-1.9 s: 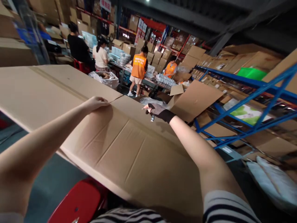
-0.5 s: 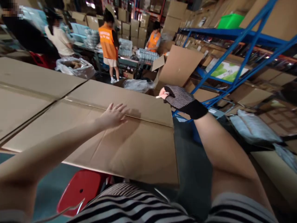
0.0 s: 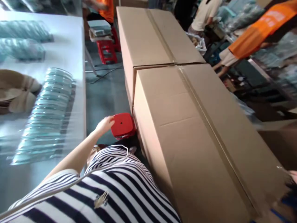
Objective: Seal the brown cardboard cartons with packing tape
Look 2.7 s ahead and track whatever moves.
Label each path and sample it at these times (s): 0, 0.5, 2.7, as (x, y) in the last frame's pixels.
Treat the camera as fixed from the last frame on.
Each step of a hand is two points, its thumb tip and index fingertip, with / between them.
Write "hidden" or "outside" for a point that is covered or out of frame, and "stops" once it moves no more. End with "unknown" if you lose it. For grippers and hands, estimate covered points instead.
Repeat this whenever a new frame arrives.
small cutter with metal keys: (264, 140) (200, 113) (185, 6)
large taped brown carton: (155, 40) (155, 40) (154, 65)
left hand: (113, 123)/(115, 121) (103, 134)/(106, 132) outside

